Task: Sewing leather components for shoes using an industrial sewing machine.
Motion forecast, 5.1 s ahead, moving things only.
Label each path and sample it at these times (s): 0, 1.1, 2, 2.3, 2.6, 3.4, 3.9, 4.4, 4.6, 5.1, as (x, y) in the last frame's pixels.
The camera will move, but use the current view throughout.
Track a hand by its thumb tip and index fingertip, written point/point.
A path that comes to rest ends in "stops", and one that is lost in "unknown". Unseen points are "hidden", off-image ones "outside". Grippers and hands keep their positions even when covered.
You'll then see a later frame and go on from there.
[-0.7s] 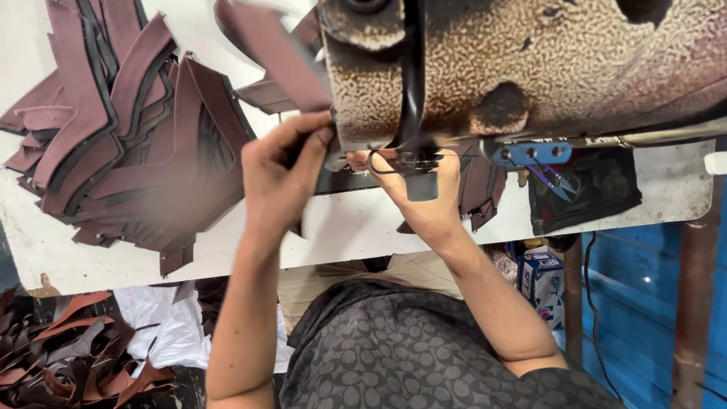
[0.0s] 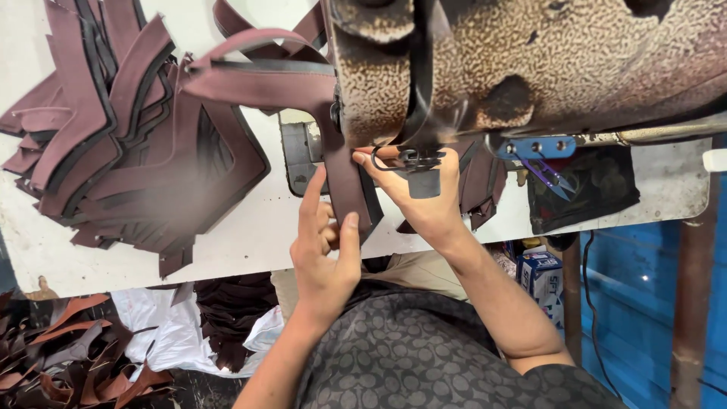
maroon V-shaped leather piece: (318, 114) (283, 92) (283, 92) (283, 92) (283, 92) (283, 92) hidden hidden hidden hidden
maroon V-shaped leather piece: hidden (358, 187) (347, 176) (341, 159) (328, 133) (338, 151) (331, 126) (316, 101) (317, 93) (281, 105)
maroon V-shaped leather piece: hidden hidden hidden hidden hidden hidden hidden (447, 189) (461, 191) (341, 198)
left hand: (352, 217)/(317, 168) (353, 196)/(336, 155) (348, 200)/(335, 157) (335, 182)/(329, 140) (331, 141)/(330, 111) (341, 153)/(335, 126) (347, 216)/(321, 173) (331, 164)/(313, 118) (330, 160)/(311, 116) (345, 200)/(333, 159)
right hand: (369, 166)/(369, 156) (383, 223)/(409, 197) (367, 162)/(367, 155) (368, 162)/(368, 155) (366, 164)/(370, 155) (365, 160)/(368, 154) (368, 164)/(373, 157) (485, 117)/(489, 97) (459, 145)/(474, 130) (378, 173)/(379, 147)

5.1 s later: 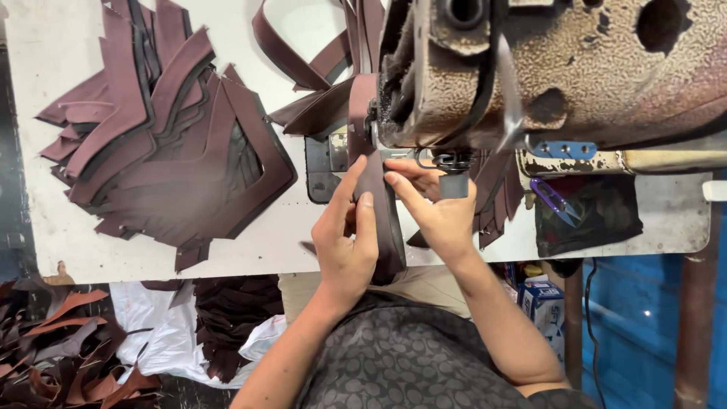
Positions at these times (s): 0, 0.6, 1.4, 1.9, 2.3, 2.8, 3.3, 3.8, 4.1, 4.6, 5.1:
maroon V-shaped leather piece: (375, 187) (380, 184) (395, 186) (384, 172) (375, 175) (377, 170) (374, 172) (373, 155) (365, 129) (350, 115) (362, 121)
left hand: (367, 199)/(359, 159) (359, 164)/(355, 129) (379, 153)/(360, 157) (383, 162)/(357, 114) (374, 180)/(354, 126) (368, 173)/(354, 124) (362, 216)/(343, 167) (353, 154)/(346, 109) (352, 128)/(360, 118) (359, 151)/(362, 135) (366, 160)/(359, 127)
right hand: (397, 176)/(399, 152) (388, 168)/(385, 155) (387, 180)/(388, 165) (387, 176)/(388, 169) (381, 166)/(385, 160) (384, 166)/(383, 150) (386, 166)/(384, 153) (387, 168)/(388, 157) (390, 163)/(388, 158) (388, 164)/(392, 161) (384, 165)/(385, 153)

